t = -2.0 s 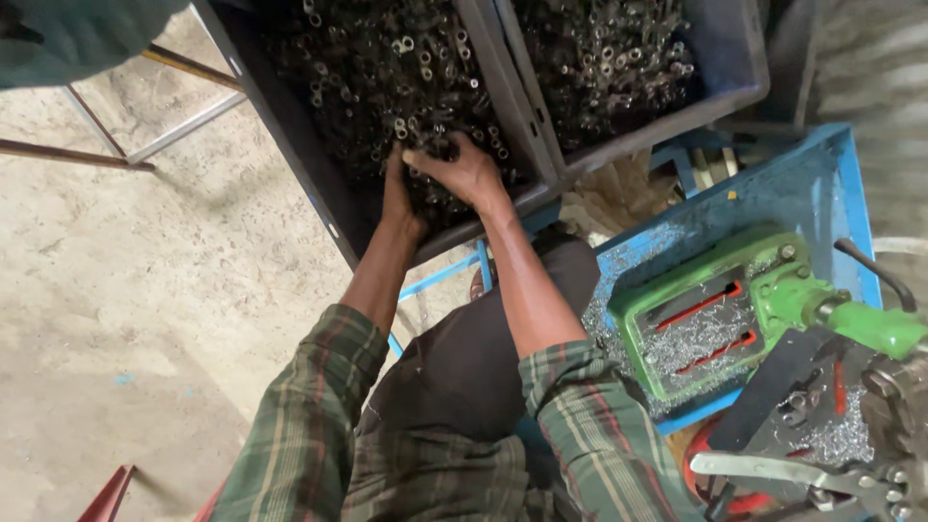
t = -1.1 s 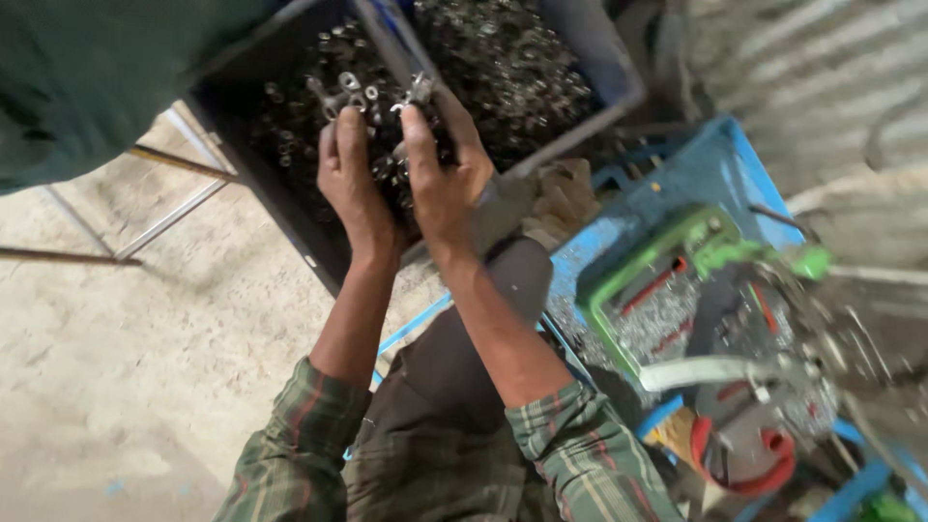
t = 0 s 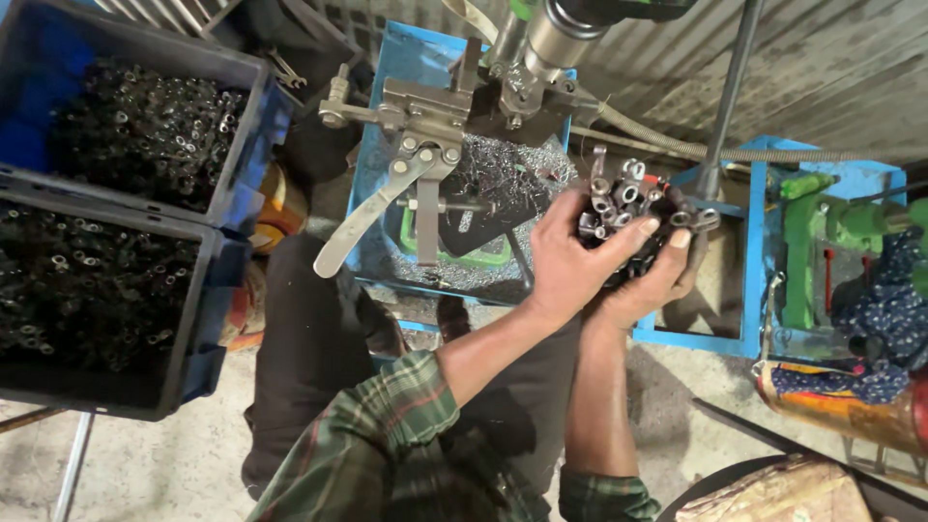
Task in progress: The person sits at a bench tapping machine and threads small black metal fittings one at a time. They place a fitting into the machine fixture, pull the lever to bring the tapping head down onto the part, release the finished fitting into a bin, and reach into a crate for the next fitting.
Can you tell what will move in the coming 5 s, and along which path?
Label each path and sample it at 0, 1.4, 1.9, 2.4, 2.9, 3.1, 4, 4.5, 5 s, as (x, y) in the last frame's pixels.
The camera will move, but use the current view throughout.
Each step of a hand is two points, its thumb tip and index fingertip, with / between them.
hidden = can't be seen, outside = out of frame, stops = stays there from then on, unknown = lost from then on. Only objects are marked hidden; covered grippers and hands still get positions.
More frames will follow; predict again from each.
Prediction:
handful of black metal fittings: (635, 215) (498, 142) (496, 138) (493, 145) (504, 161) (495, 178) (504, 167) stops
small black metal fitting: hidden hidden hidden hidden hidden hidden hidden (562, 197) (576, 150)
left hand: (644, 224)/(605, 193) (513, 164)/(476, 129) (488, 161)/(468, 153) (482, 156)/(463, 142) (479, 154)/(468, 134) (472, 154)/(469, 130) (454, 160)/(439, 127) (437, 203)/(422, 165) (438, 235)/(425, 206)
right hand: (682, 235)/(674, 202) (532, 151)/(539, 133) (511, 148)/(523, 134) (505, 156)/(522, 131) (552, 141)/(554, 132) (543, 139)/(549, 137) (623, 161)/(600, 141) (539, 186)/(569, 184) (567, 169)/(574, 154)

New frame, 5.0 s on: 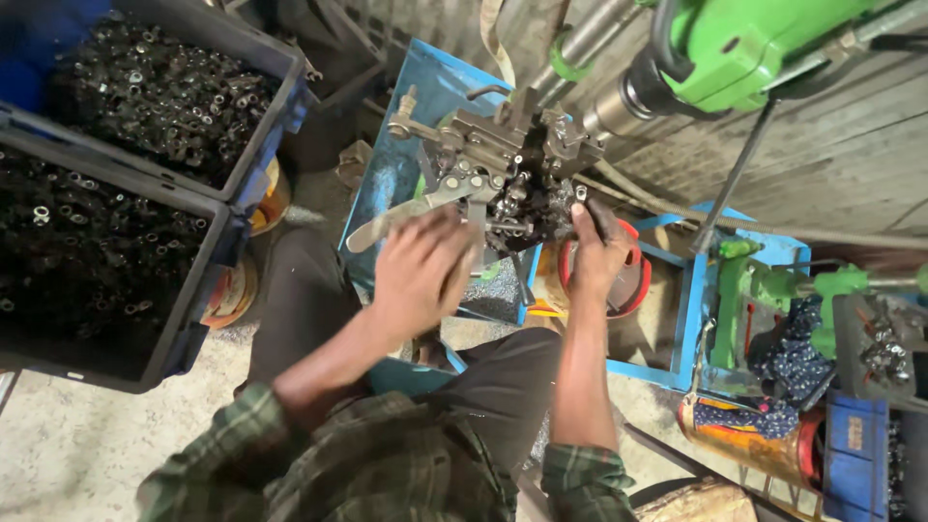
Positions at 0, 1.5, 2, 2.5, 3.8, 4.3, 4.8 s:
silver toggle clamp lever: (399, 218) (397, 196) (399, 189) (415, 156) (426, 151) stops
black spoked machine feed handle: (737, 171) (737, 171) (737, 171) hidden (738, 137) (735, 132) (732, 126)
left hand: (470, 251)/(467, 226) (480, 162)/(446, 112) (470, 167)/(432, 117) (483, 142)/(447, 116) (488, 129)/(457, 111) (487, 128)/(457, 111) (485, 128)/(451, 118)

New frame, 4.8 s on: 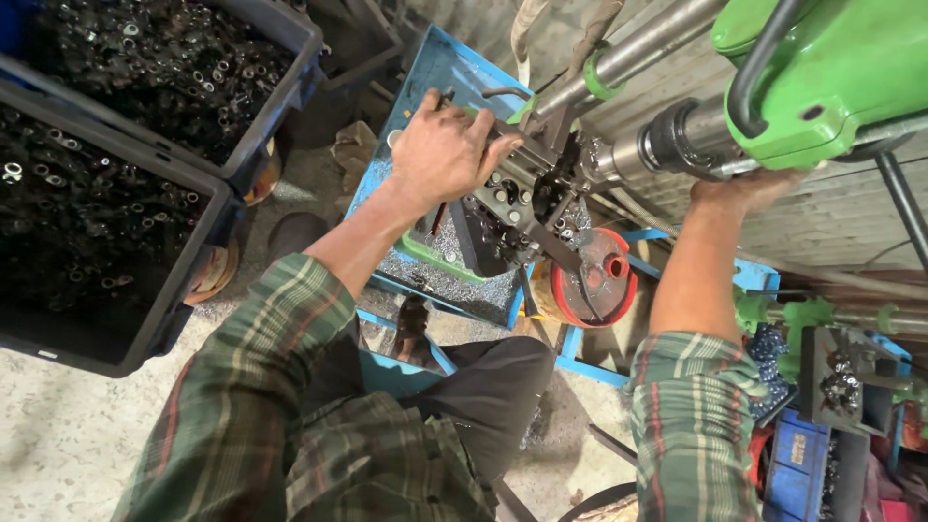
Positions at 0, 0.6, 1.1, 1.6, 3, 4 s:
silver toggle clamp lever: (442, 154) (440, 157) (409, 199) (398, 221) (407, 220) (412, 214)
black spoked machine feed handle: (754, 171) (873, 251) (756, 221) stops
small black metal fitting: hidden hidden hidden hidden (581, 241) (550, 198)
left hand: (515, 143)/(481, 126) (514, 141)/(480, 127) (474, 182)/(416, 112) (386, 287)/(411, 300) (474, 236)/(442, 192) (471, 234)/(437, 199)
right hand: (828, 151)/(802, 104) (838, 118)/(803, 65) (632, 198)/(626, 199) (567, 216)/(566, 204) (605, 234)/(607, 228) (547, 208)/(566, 199)

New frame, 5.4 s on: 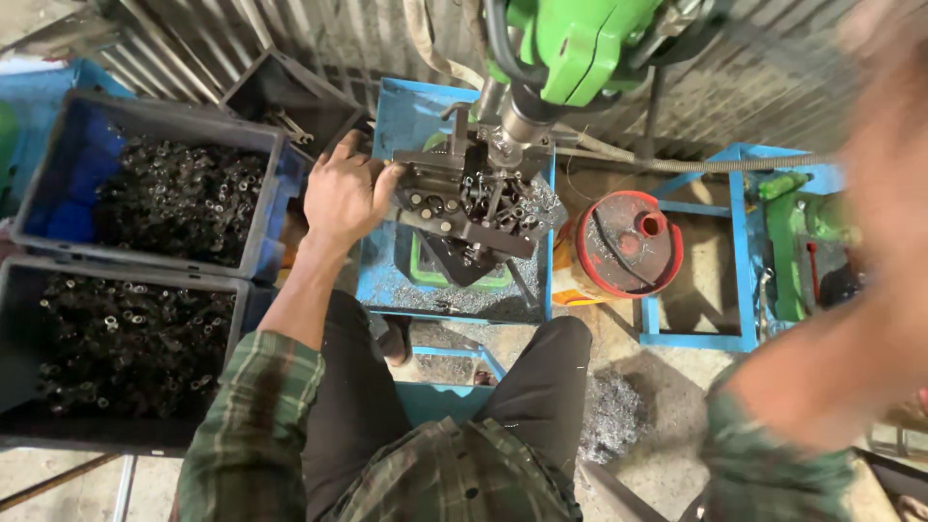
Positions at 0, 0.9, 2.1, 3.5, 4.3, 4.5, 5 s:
silver toggle clamp lever: (352, 197) (355, 199) (359, 205) (386, 263) (386, 263) (386, 263) (380, 243)
black spoked machine feed handle: hidden (803, 108) (738, 152) (671, 137) stops
small black metal fitting: hidden hidden hidden hidden (504, 242) (503, 232) (501, 178)
left hand: (400, 168)/(383, 169) (395, 167)/(377, 171) (385, 166)/(374, 171) (427, 293)/(471, 305) (180, 213)/(203, 211) (369, 218)/(338, 191) (418, 225)/(376, 186)

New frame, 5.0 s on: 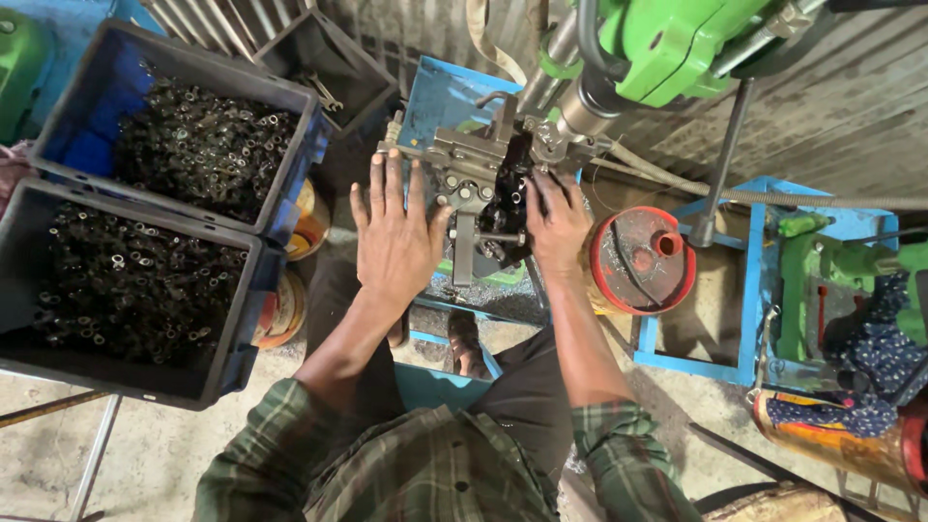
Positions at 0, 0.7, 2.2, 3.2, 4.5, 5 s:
silver toggle clamp lever: (406, 220) (398, 174) (399, 175) (390, 182) (402, 247) (402, 247)
black spoked machine feed handle: (725, 157) (725, 157) (895, 152) (745, 142) (726, 165) (726, 165)
small black metal fitting: (534, 174) hidden hidden hidden (544, 274) (272, 130)
left hand: (445, 208)/(409, 162) (456, 150)/(424, 151) (451, 147)/(421, 159) (438, 155)/(414, 127) (528, 286)/(536, 268) (263, 155)/(280, 150)

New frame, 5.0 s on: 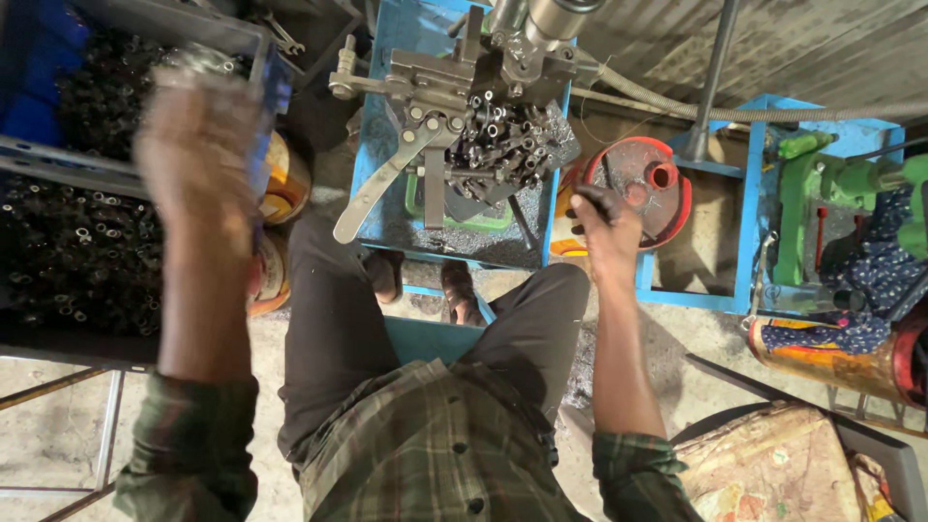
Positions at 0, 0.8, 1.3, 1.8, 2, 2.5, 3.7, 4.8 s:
silver toggle clamp lever: (373, 190) (377, 182) (375, 177) (376, 171) (375, 172) (376, 172) (363, 97) (358, 101)
black spoked machine feed handle: (713, 75) (713, 75) (713, 75) (713, 75) (713, 75) (713, 75) (741, 33) outside
small black metal fitting: hidden hidden (548, 112) (526, 93) (526, 89) (533, 84) hidden hidden
left hand: (201, 94)/(222, 89) (423, 157)/(375, 115) (415, 143)/(365, 108) (418, 141)/(366, 104) (417, 138)/(366, 103) (419, 136)/(370, 100) (431, 57)/(398, 70) (420, 62)/(388, 84)
right hand: (572, 198)/(575, 186) (536, 146)/(533, 129) (547, 157)/(526, 132) (517, 113)/(525, 103) (521, 106)/(525, 93) (531, 120)/(533, 93) (749, 6)/(703, 23) outside

